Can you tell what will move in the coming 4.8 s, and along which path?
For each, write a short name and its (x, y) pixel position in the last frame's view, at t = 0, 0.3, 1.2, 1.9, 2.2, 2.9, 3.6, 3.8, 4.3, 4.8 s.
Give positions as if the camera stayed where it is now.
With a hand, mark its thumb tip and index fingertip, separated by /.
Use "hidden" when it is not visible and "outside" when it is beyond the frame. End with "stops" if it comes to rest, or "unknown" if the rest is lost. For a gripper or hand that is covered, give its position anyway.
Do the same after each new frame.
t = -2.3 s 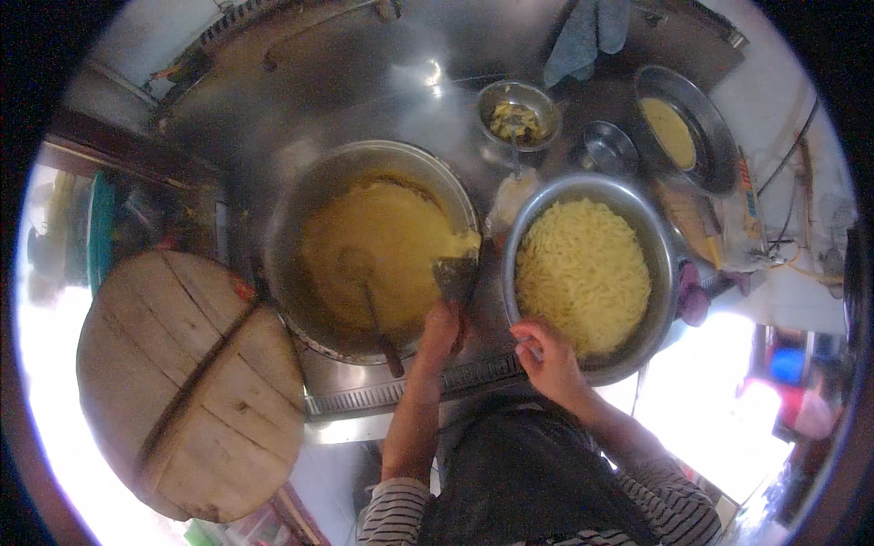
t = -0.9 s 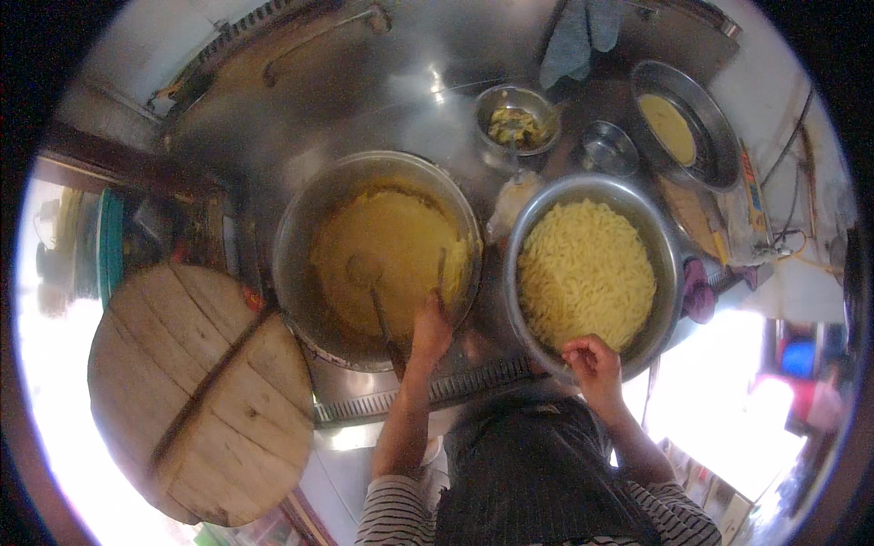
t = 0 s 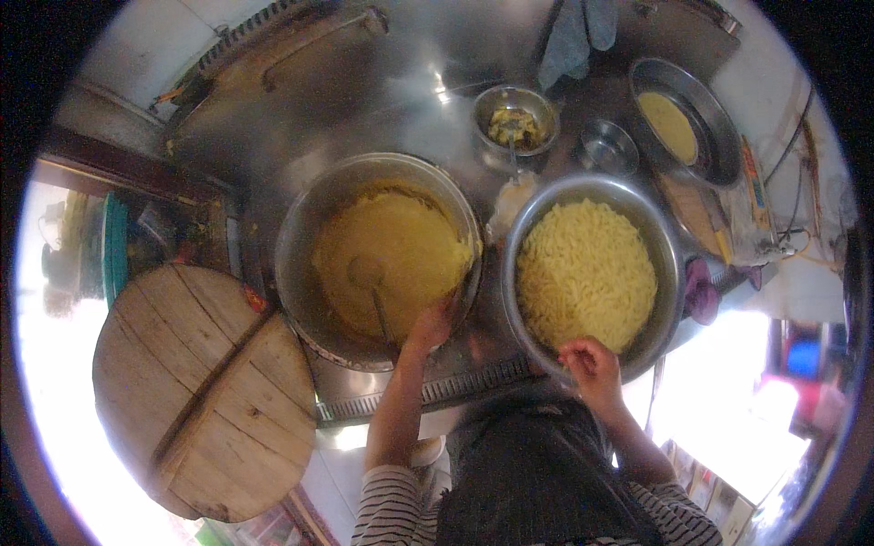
wide metal scraper with wooden handle: (451, 293) (448, 253) (458, 281) (393, 224) (392, 287) (455, 246) (445, 291) (427, 285) (374, 286) (385, 270)
left hand: (453, 308)/(457, 286) (445, 274)/(448, 266) (465, 319)/(459, 289) (407, 264)/(392, 243) (392, 307)/(389, 293) (442, 265)/(445, 257) (428, 285)/(439, 279) (407, 290)/(415, 282) (372, 290)/(367, 271) (391, 295)/(392, 290)
right hand: (572, 355)/(568, 351) (572, 350)/(568, 346) (581, 352)/(576, 349) (585, 357)/(581, 354) (581, 372)/(577, 369) (567, 413)/(565, 409) (556, 401)/(556, 398) (553, 401)/(553, 397) (553, 391)/(550, 389) (416, 311)/(420, 295)

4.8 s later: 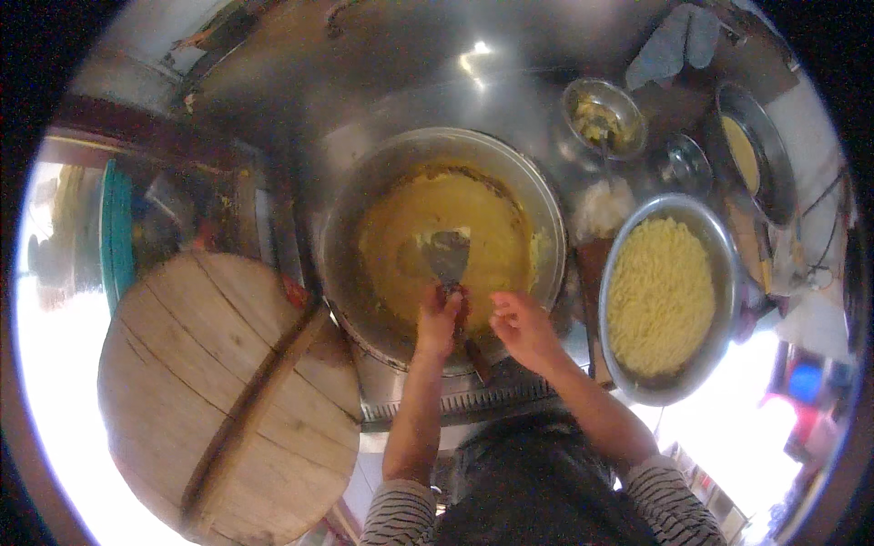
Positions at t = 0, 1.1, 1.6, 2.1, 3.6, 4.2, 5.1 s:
wide metal scraper with wooden handle: (448, 263) (460, 284) (428, 261) (433, 289) (456, 275) (431, 251) (429, 273)
small all-metal spatula: (605, 153) (621, 127) (500, 274) (469, 274) (471, 263) (464, 277) (460, 291)
left hand: (456, 293)/(456, 287) (472, 317)/(465, 313) (449, 300)/(443, 290) (445, 329)/(435, 308) (463, 319)/(457, 302) (448, 291)/(439, 278) (463, 314)/(467, 311)
right hand: (496, 319)/(500, 300) (614, 135)/(611, 142) (531, 296)/(534, 317) (506, 283)/(516, 293) (485, 268)/(487, 288) (491, 298)/(494, 319) (486, 331)/(484, 313)

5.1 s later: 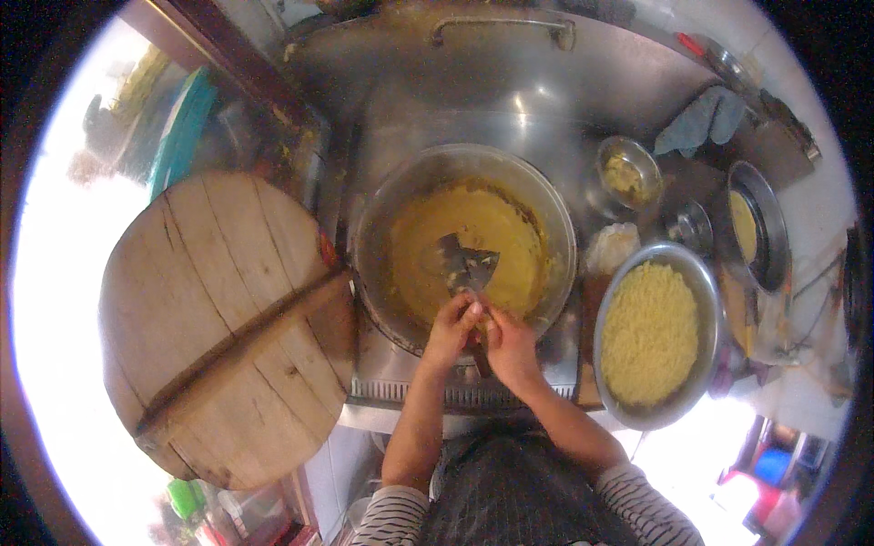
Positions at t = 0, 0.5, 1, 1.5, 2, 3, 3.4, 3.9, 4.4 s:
wide metal scraper with wooden handle: (453, 263) (476, 299) (460, 302) (462, 298) (471, 304) (497, 224) (443, 219) (419, 256) (424, 305)
small all-metal spatula: (479, 280) (451, 320) (434, 321) (436, 314) (454, 320) (387, 386) (389, 382) (398, 384) (395, 389)
left hand: (474, 306)/(476, 305) (457, 337)/(464, 347) (448, 339)/(457, 335) (457, 334)/(465, 334) (461, 345)/(467, 335) (392, 393)/(409, 397) (396, 387)/(413, 394) (406, 393)/(421, 392) (405, 390)/(423, 393)
right hand: (490, 324)/(491, 309) (472, 334)/(469, 340) (464, 345)/(464, 334) (466, 362)/(468, 334) (471, 337)/(462, 336) (464, 232)/(473, 232) (432, 237)/(438, 233) (434, 272)/(428, 265) (448, 296)/(439, 299)

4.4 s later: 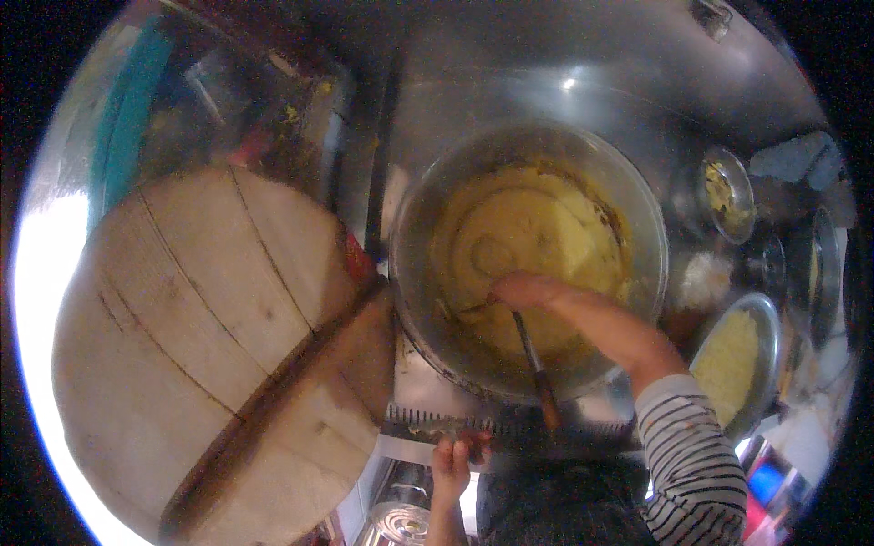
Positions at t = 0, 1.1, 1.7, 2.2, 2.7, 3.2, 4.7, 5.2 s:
wide metal scraper with wooden handle: (477, 307) (596, 256) (574, 264) (556, 308) (534, 304) (603, 238) (572, 321) (571, 292)
small all-metal spatula: (448, 434) (534, 289) (546, 250) (493, 282) (431, 317) (413, 346) (414, 385) (475, 355)
long ladle with wooden handle: (526, 341) (526, 341) (526, 341) (526, 341) (553, 324) (591, 242) (595, 260) (595, 260)
left hand: (461, 439)/(479, 438) (538, 341)/(529, 322) (536, 292)/(531, 269) (486, 307)/(485, 297) (438, 371)/(434, 346) (421, 389)/(420, 372) (427, 421)/(426, 405) (475, 409)/(472, 388)
right hand: (507, 300)/(494, 301) (576, 300)/(582, 279) (574, 314)/(574, 291) (556, 343)/(570, 320) (553, 348)/(561, 336) (630, 258)/(631, 244) (573, 302)/(569, 301) (603, 312)/(594, 299)

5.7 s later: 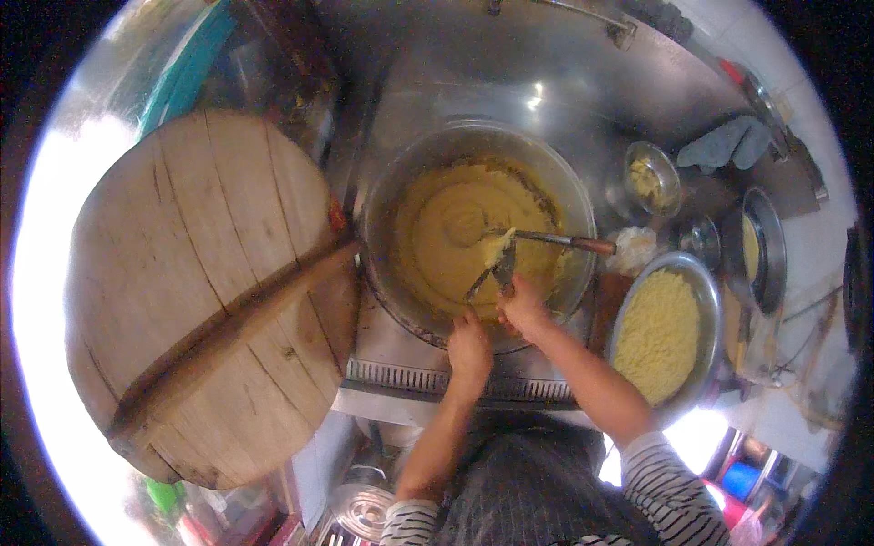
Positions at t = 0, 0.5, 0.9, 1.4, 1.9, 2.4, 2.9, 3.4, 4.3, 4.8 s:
wide metal scraper with wooden handle: (505, 266) (494, 282) (513, 280) (525, 295) (498, 274) (459, 282) (448, 258) (490, 243) (511, 212) (526, 273)
small all-metal spatula: (472, 292) (473, 276) (480, 255) (445, 286) (487, 265) (445, 267) (442, 232) (574, 259) (613, 294) (613, 297)
long ladle with wooden handle: (534, 236) (534, 236) (534, 236) (534, 236) (534, 236) (526, 250) (465, 271) (485, 299) stops
left hand: (476, 335)/(469, 313) (470, 317)/(465, 288) (470, 301)/(468, 272) (446, 303)/(447, 289) (501, 297)/(505, 303) (458, 309)/(461, 316) (449, 287)/(456, 288) (491, 273)/(495, 273) (504, 245)/(501, 241) (501, 284)/(504, 281)
right hand: (500, 293)/(504, 289) (499, 314)/(501, 312) (517, 312)/(520, 310) (522, 321)/(523, 319) (503, 317)/(510, 294) (568, 267)/(572, 264) (480, 286)/(465, 295) (558, 277)/(554, 272) (599, 320)/(597, 322) (601, 319)/(598, 320)

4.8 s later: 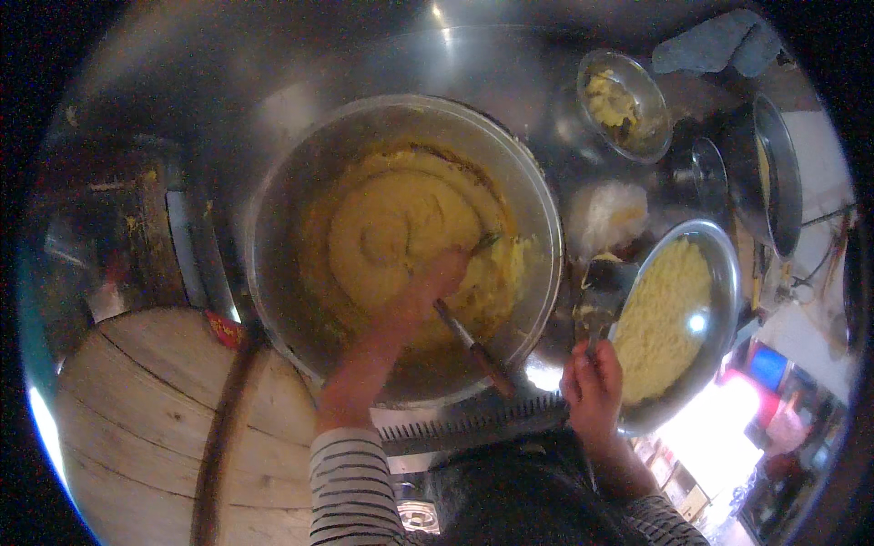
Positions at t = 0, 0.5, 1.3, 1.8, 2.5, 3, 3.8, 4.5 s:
wide metal scraper with wooden handle: (482, 246) (462, 301) (389, 239) (385, 276) (397, 284) (381, 298) (397, 258) (381, 250)
small all-metal spatula: (595, 317) (620, 313) (560, 341) (450, 286) (435, 262) (458, 265) (467, 285) (504, 281)
left hand: (455, 270)/(459, 264) (443, 304)/(441, 299) (359, 263)/(368, 242) (405, 304)/(409, 308) (405, 308)/(411, 312) (400, 337)/(402, 335) (401, 299)/(397, 295) (397, 280)/(394, 279)
right hand: (581, 354)/(578, 355) (598, 356)/(594, 354) (576, 380)/(556, 373) (466, 317)/(458, 297) (462, 288)/(453, 268) (457, 257)/(457, 248) (484, 313)/(483, 308) (509, 304)/(507, 326)

